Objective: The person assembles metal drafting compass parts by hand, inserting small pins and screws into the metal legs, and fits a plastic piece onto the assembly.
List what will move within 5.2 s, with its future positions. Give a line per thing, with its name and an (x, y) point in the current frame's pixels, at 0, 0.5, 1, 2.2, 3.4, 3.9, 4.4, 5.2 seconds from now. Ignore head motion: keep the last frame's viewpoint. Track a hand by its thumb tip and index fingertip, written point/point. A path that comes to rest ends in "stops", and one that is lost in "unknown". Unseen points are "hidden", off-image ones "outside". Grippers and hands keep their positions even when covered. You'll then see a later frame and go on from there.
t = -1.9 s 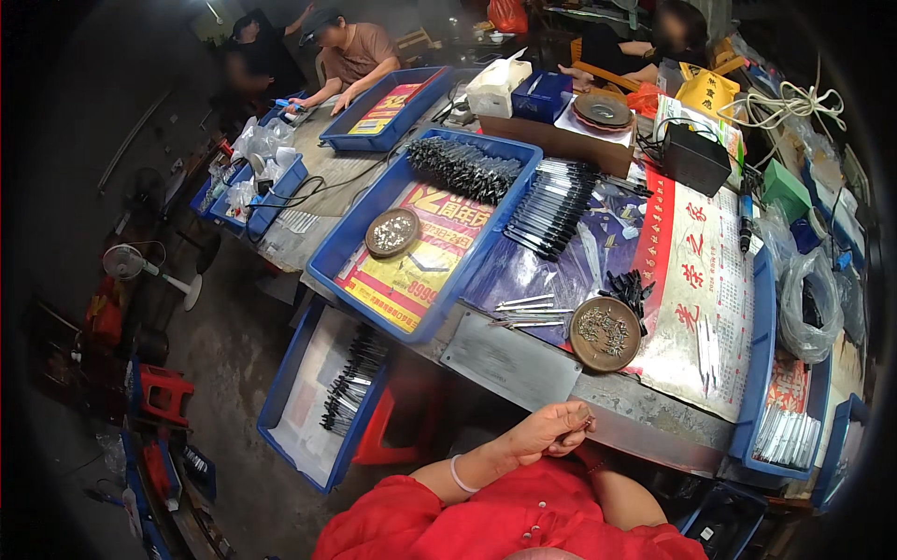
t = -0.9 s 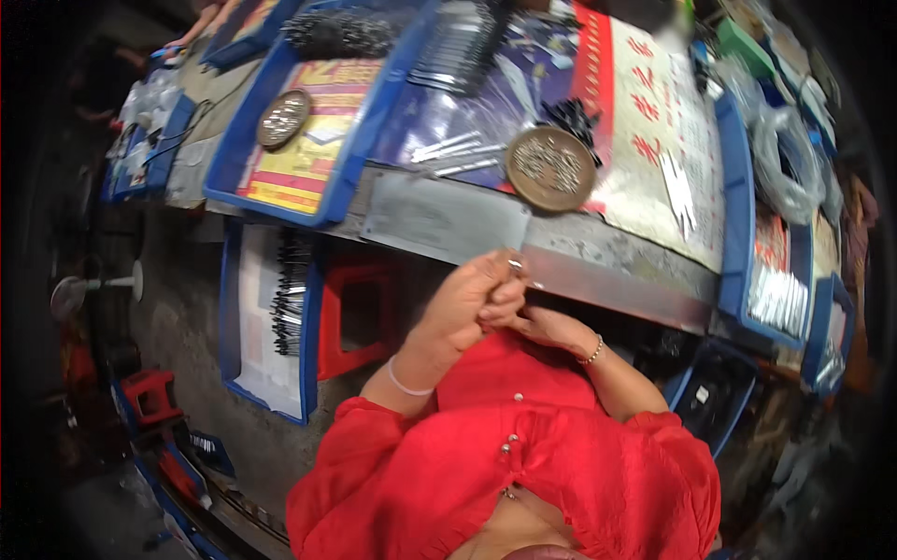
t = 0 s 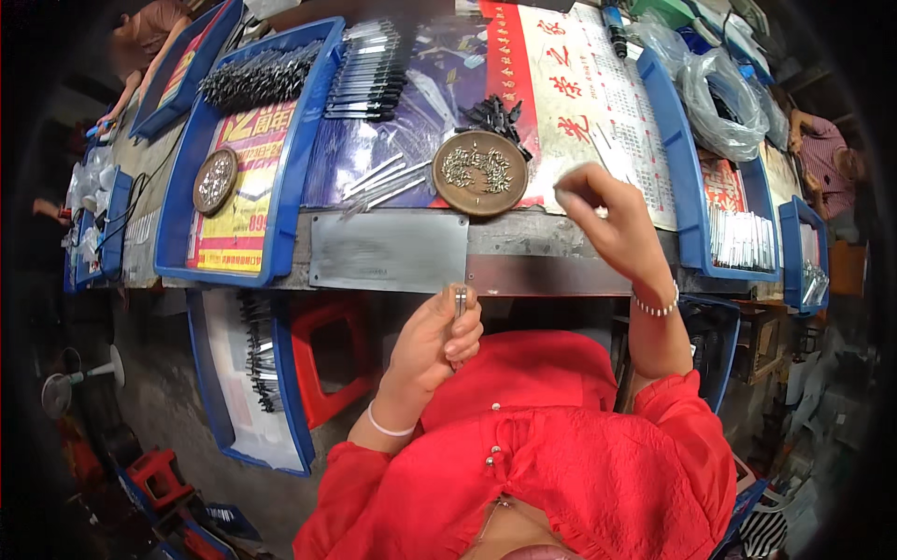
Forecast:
metal compass legs assembly: (460, 305) (448, 313) (471, 311) (491, 290) (489, 315) (484, 311) (491, 317) (481, 325)
black plastic compass head: hidden hidden (520, 100) (511, 254) (505, 282) (508, 257) (503, 277) (489, 300)
left hand: (444, 286)/(465, 303) (439, 298)/(453, 316) (463, 297)/(476, 314) (478, 269)/(498, 282) (481, 298)/(497, 313) (470, 291)/(488, 311) (479, 297)/(498, 313) (470, 290)/(492, 307)
right hand: (562, 200)/(560, 191) (523, 125)/(519, 114) (533, 118)/(530, 103) (511, 265)/(502, 246) (512, 254)/(498, 262) (513, 229)/(501, 247) (509, 243)/(495, 260) (491, 272)/(482, 288)

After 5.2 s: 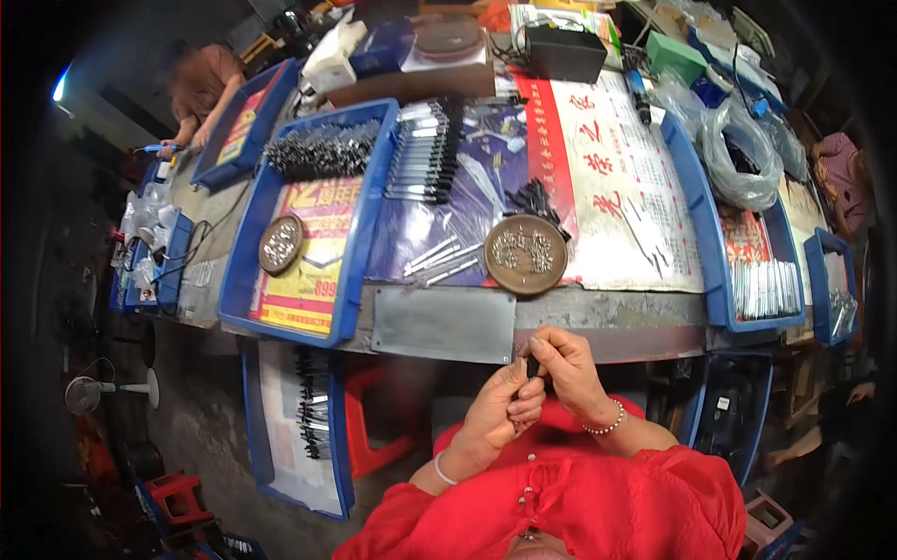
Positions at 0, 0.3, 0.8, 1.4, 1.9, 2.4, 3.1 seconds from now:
metal compass legs assembly: (526, 388) (527, 389) (534, 391) (530, 381) (527, 373) (504, 352) (486, 335)
black plastic compass head: (533, 365) (535, 360) (540, 364) (535, 365) (529, 350) (503, 323) (486, 309)
right hand: (535, 341)/(527, 355) (538, 334)/(528, 348) (539, 339)/(532, 354) (536, 335)/(527, 348) (526, 318)/(520, 337) (558, 282)/(539, 290) (558, 308)/(547, 314)

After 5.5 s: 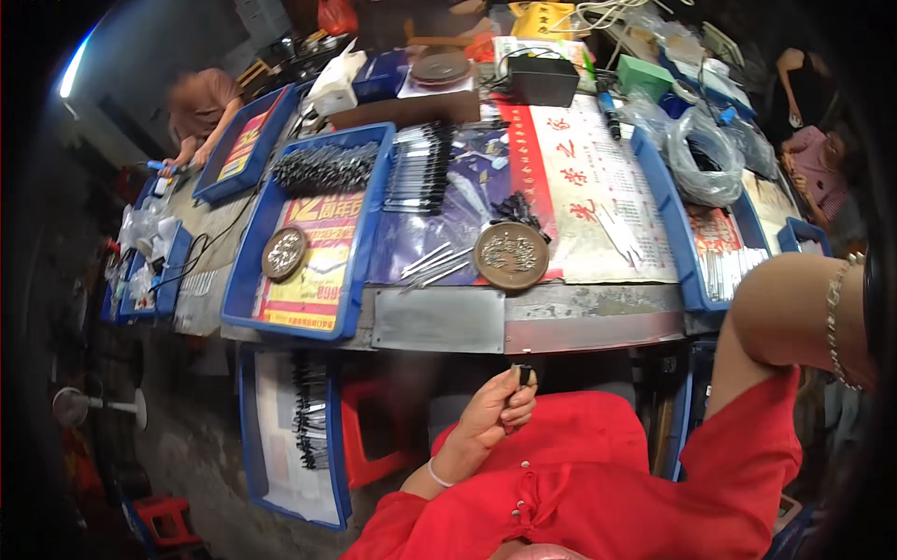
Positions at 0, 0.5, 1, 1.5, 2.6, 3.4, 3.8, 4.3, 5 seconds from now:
metal compass legs assembly: (519, 395) (523, 392) (520, 390) (512, 385) (509, 357) (497, 357) (504, 369) (504, 378) (518, 380)
black plastic compass head: (524, 374) (529, 372) (526, 369) (516, 365) (512, 335) (499, 334) (508, 348) (508, 360) (523, 361)
left hand: (519, 368)/(532, 383) (518, 366)/(532, 381) (517, 365)/(530, 381) (505, 362)/(523, 375) (495, 331)/(517, 341) (486, 332)/(506, 341) (496, 344)/(511, 358) (498, 356)/(513, 369) (512, 358)/(528, 370)

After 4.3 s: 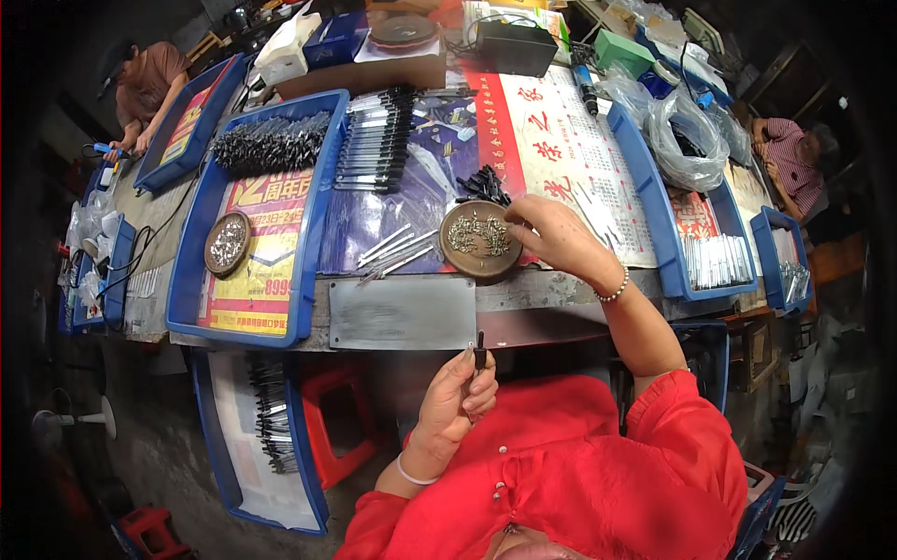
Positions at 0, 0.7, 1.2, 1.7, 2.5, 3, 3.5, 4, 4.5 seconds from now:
metal compass legs assembly: (476, 377) (491, 377) (495, 374) (495, 370) (490, 376) (495, 373) (504, 376) (512, 379) (512, 377)
black plastic compass head: (479, 356) (496, 356) (499, 355) (499, 350) (494, 355) (500, 353) (509, 356) (518, 359) (517, 358)
small metal screw: hidden hidden hidden hidden hidden (477, 219) (545, 316) hidden hidden
left hand: (468, 352)/(485, 365) (483, 353)/(501, 365) (487, 352)/(507, 362) (486, 350)/(506, 358) (482, 355)/(500, 365) (487, 351)/(507, 361) (493, 348)/(514, 355) (504, 355)/(524, 368) (503, 354)/(524, 366)
right hand: (515, 228)/(517, 218) (491, 226)/(487, 214) (488, 227)/(484, 217) (490, 226)/(488, 214) (487, 228)/(490, 218) (487, 220)/(486, 217) (549, 318)/(542, 309) (643, 454)/(608, 435) (598, 493)/(565, 476)

